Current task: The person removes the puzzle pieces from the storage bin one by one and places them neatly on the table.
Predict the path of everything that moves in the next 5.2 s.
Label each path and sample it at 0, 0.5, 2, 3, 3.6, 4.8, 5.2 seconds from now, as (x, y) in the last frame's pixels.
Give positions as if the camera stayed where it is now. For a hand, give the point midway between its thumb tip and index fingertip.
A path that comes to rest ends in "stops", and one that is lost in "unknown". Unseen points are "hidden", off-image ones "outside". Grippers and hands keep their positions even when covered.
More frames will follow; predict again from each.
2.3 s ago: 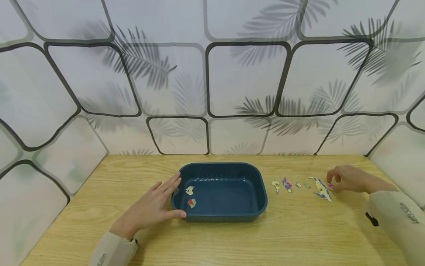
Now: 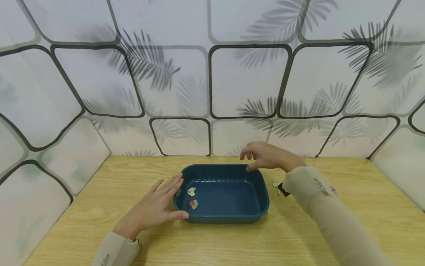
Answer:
red and pale blue puzzle piece: (193, 204) (193, 204) (193, 204) (193, 204) (193, 204) (213, 183) (221, 177)
right hand: (243, 165) (226, 171) (198, 196) (194, 202) (194, 203) (215, 183) (223, 178)

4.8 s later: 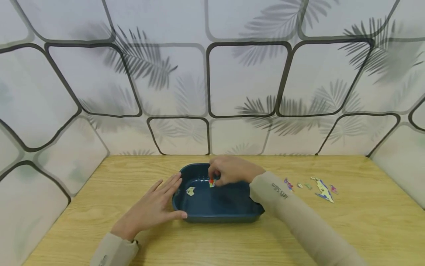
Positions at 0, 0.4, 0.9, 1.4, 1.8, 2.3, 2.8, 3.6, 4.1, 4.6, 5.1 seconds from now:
red and pale blue puzzle piece: (212, 183) (220, 177) (232, 173) (243, 172) (255, 170) (276, 166) (295, 169) (323, 175) (336, 180) (343, 187) (346, 189)
right hand: (214, 183) (222, 178) (233, 174) (245, 174) (256, 171) (275, 167) (292, 170) (322, 177) (335, 183) (344, 188) (344, 185)

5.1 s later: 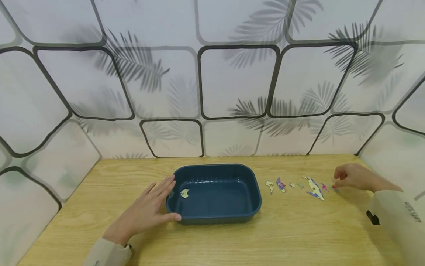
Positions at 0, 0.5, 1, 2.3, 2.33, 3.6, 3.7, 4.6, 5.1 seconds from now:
right hand: (334, 183) (312, 169) (280, 164) (240, 163) (240, 163) (200, 175) (198, 178) (188, 194) (185, 195)

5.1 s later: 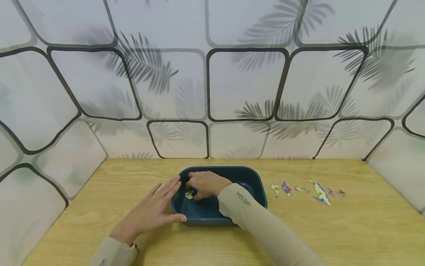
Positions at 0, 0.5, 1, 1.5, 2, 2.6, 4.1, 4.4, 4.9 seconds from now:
small cream puzzle piece with dark spot: (189, 195) (190, 197) (191, 196) (191, 193) (202, 184) (215, 178) (256, 169) (262, 170) (276, 169)
right hand: (190, 196) (191, 198) (192, 197) (193, 195) (202, 186) (215, 179) (255, 170) (263, 171) (275, 170)

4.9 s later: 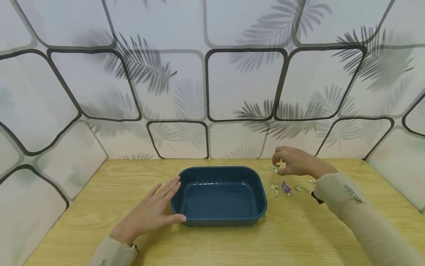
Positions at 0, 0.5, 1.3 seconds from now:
small cream puzzle piece with dark spot: (275, 169) (289, 169) (316, 175)
right hand: (275, 170) (289, 170) (313, 176)

